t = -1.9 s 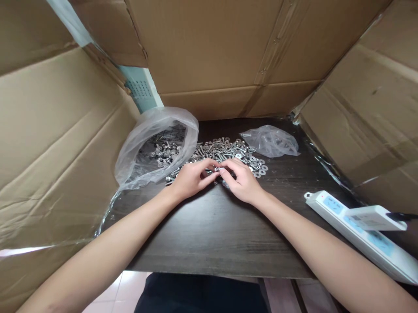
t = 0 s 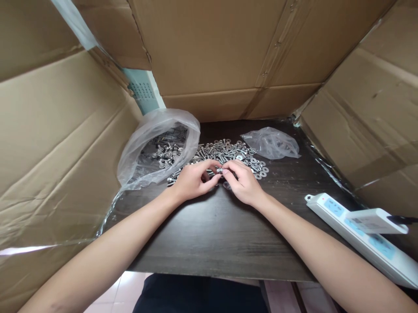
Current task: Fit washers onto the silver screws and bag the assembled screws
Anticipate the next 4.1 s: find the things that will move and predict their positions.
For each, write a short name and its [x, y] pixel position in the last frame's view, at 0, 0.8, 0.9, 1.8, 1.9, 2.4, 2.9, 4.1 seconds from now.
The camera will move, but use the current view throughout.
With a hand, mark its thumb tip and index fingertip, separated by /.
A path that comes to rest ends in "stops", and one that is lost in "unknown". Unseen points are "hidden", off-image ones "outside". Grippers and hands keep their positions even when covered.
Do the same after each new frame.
left hand: [218, 177]/[221, 167] [219, 175]/[216, 176] [218, 175]/[216, 176] [221, 179]/[223, 169] [220, 178]/[223, 169] [218, 179]/[221, 169] stops

